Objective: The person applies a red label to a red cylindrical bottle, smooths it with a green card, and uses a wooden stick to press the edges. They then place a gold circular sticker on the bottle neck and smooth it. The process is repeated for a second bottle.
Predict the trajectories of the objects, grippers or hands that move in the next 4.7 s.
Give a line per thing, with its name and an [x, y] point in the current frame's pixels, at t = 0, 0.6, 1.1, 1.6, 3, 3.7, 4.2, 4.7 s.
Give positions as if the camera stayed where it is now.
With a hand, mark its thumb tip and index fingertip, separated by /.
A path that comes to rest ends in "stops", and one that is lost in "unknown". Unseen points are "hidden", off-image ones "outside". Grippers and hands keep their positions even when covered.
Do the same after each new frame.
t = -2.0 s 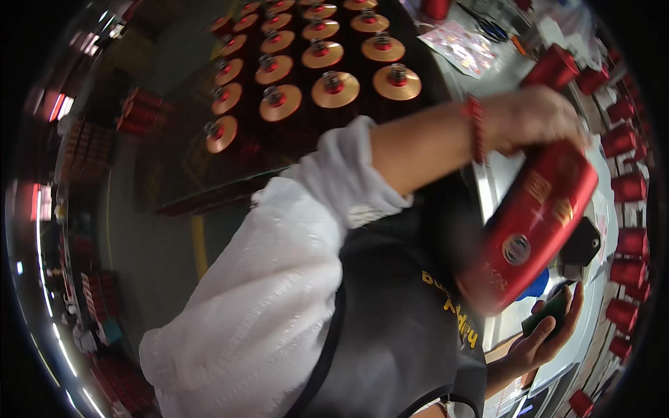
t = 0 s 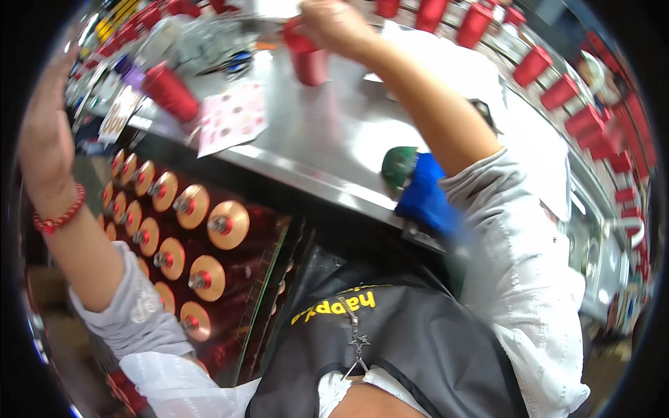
red cylindrical bottle: [307, 52] [341, 128] [348, 131] [342, 133] [356, 125] stops
green scraper card: hidden hidden hidden hidden hidden [535, 99] [570, 365] hidden
white paper sheet: [455, 68] [457, 76] [459, 81] [471, 84] [454, 84] [493, 90] [583, 327] [565, 302]
right hand: [297, 27]/[296, 24] [458, 79]/[442, 53] [503, 98]/[496, 90] [501, 137]/[499, 119] [484, 94]/[482, 90] [528, 62]/[528, 68] [586, 361]/[589, 352] [555, 322]/[550, 321]

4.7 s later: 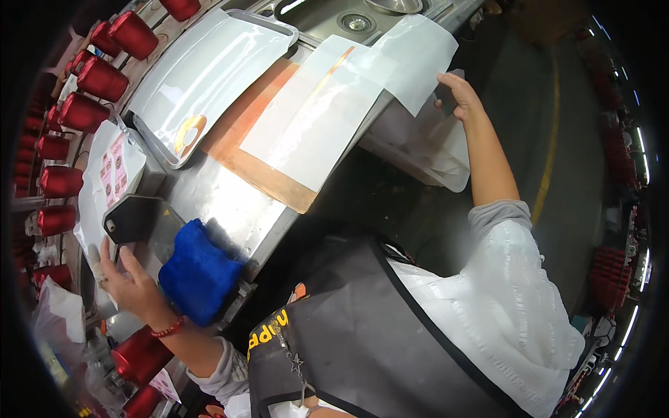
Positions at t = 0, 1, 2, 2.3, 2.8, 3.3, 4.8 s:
green scraper card: hidden hidden hidden hidden hidden [99, 214] [120, 352]
gold ring-shaped sticker: [189, 134] [189, 134] [258, 43] [292, 20] [265, 35] hidden [115, 386]
left hand: [122, 250]/[107, 240] [225, 273]/[213, 256] outside/[151, 415] [148, 405]/[133, 401] [148, 374]/[121, 361] [161, 360]/[126, 355] [146, 380]/[119, 354]
right hand: [441, 72]/[437, 78] [257, 38]/[229, 43] [272, 28]/[286, 10] [306, 12]/[321, 3] [252, 11]/[258, 12] [76, 230]/[82, 226] [98, 357]/[103, 349]

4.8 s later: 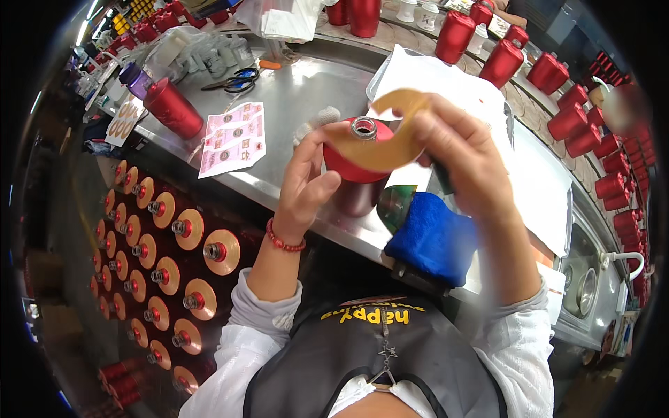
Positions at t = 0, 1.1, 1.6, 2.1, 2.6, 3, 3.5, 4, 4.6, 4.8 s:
red cylindrical bottle: [359, 167] [355, 164] [358, 165] [357, 163] [357, 160] [358, 163] [362, 160] [359, 160] [360, 154] [361, 153]
green scraper card: [442, 176] [412, 157] [411, 171] [409, 159] [407, 148] [405, 150] hidden hidden hidden hidden
gold ring-shaped sticker: [385, 138] [357, 144] [357, 144] [360, 145] [356, 140] [353, 140] [355, 145] [359, 149] [358, 142] [361, 140]
left hand: [341, 176]/[343, 120] [342, 165]/[331, 119] [338, 161]/[330, 120] [343, 163]/[331, 119] [343, 154]/[334, 119] [338, 153]/[334, 119] [361, 187]/[342, 150] [366, 197]/[374, 186] [373, 193]/[374, 191] [377, 193]/[369, 190]
right hand: [424, 119]/[409, 122] [398, 141]/[387, 131] [392, 141]/[385, 130] [383, 144]/[379, 128] [379, 140]/[378, 126] [379, 143]/[375, 125] [377, 148]/[375, 124] [379, 149]/[380, 136] [383, 145]/[383, 128] [381, 137]/[382, 133]

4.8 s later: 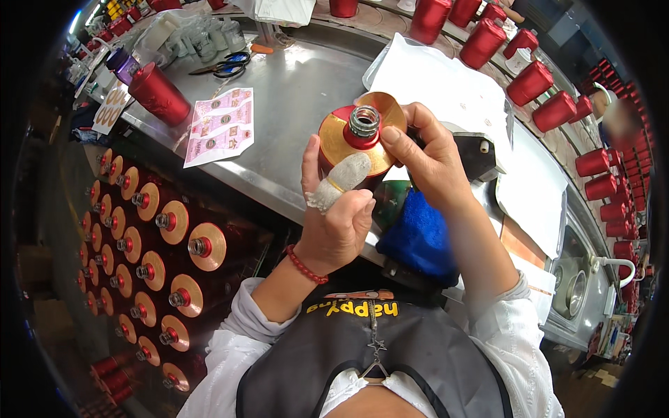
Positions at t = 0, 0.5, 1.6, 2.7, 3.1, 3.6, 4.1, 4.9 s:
green scraper card: hidden hidden [417, 142] [418, 152] [420, 146] [423, 139] [419, 152] [411, 173]
left hand: [375, 194]/[367, 192] [380, 178]/[377, 163] [371, 147]/[327, 106] [359, 141]/[334, 95] [357, 145]/[331, 98] [357, 161]/[338, 103] [311, 117]/[341, 101] [328, 131]/[337, 100]
right hand: [382, 134]/[383, 128] [382, 136]/[387, 113] [382, 137]/[392, 124] [389, 113]/[402, 115] [390, 113]/[400, 114] [391, 136]/[404, 137] [392, 182]/[400, 125] [379, 178]/[397, 125]

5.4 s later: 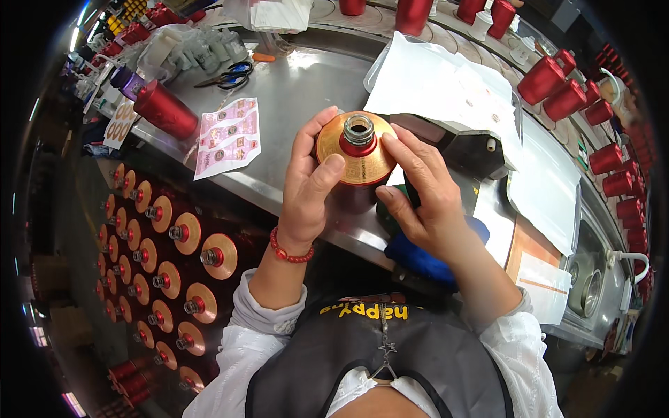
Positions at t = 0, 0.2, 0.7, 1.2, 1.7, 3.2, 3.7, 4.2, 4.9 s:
red cylindrical bottle: [356, 162] [356, 162] [356, 160] [356, 157] [360, 154] [356, 149] [357, 146] [353, 141] [352, 148]
green scraper card: [411, 191] [410, 193] [409, 190] [410, 177] hidden [402, 104] [402, 95] [387, 109] [361, 102]
gold ring-shaped sticker: [356, 152] [356, 151] [356, 148] [358, 146] [360, 143] [357, 145] [362, 142] [353, 138] [353, 143]
left hand: [338, 153]/[334, 111] [346, 158]/[333, 113] [341, 156]/[334, 112] [323, 134]/[336, 114] [342, 173]/[334, 146] [372, 179]/[323, 112] [377, 173]/[337, 116] [374, 176]/[327, 112] [363, 176]/[328, 117]
right hand: [383, 189]/[388, 133] [382, 187]/[384, 136] [382, 184]/[384, 132] [381, 193]/[359, 163] [421, 176]/[403, 136] [387, 93]/[392, 87] [384, 84]/[386, 81] [369, 93]/[372, 88] [342, 98]/[345, 94]

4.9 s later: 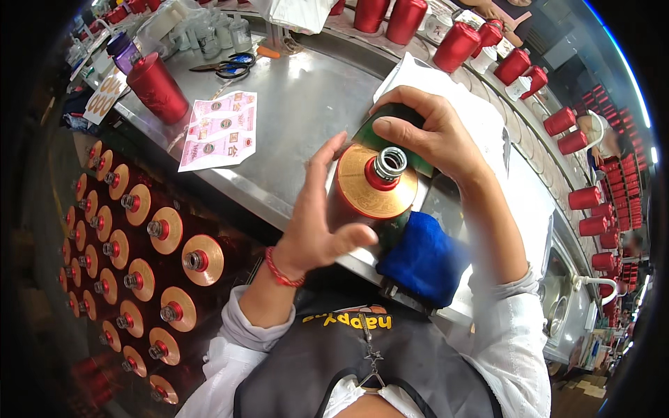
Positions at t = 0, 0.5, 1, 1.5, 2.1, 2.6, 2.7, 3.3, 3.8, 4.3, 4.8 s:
red cylindrical bottle: [374, 188] [375, 186] [372, 176] [370, 174] [371, 178] [373, 182] [370, 185] [372, 184] [375, 175] [380, 175] [380, 174]
green scraper card: [392, 134] [362, 131] [369, 118] [362, 114] [410, 145] [419, 193] [429, 217] [432, 164] [433, 216] [437, 219] [426, 232]
gold ring-shaped sticker: [376, 183] [377, 183] [375, 172] [372, 171] [372, 169] [375, 171] [371, 177] [371, 175] [376, 158] [385, 162] [385, 163]
left hand: [385, 227]/[349, 139] [377, 208]/[367, 140] [381, 205]/[354, 140] [370, 193]/[366, 139] [363, 188]/[371, 138] [358, 203]/[362, 138] [357, 203]/[364, 141] [349, 185]/[370, 135] [348, 168]/[351, 124] [364, 187]/[363, 174] [360, 187]/[364, 169]
right hand: [373, 126]/[374, 117] [342, 122]/[343, 109] [345, 112]/[347, 102] [339, 109]/[343, 99] [403, 117]/[404, 116] [411, 220]/[420, 203] [418, 215]/[426, 193] [425, 166]/[421, 132] [422, 218]/[427, 179] [435, 217]/[437, 180] [420, 232]/[440, 208]

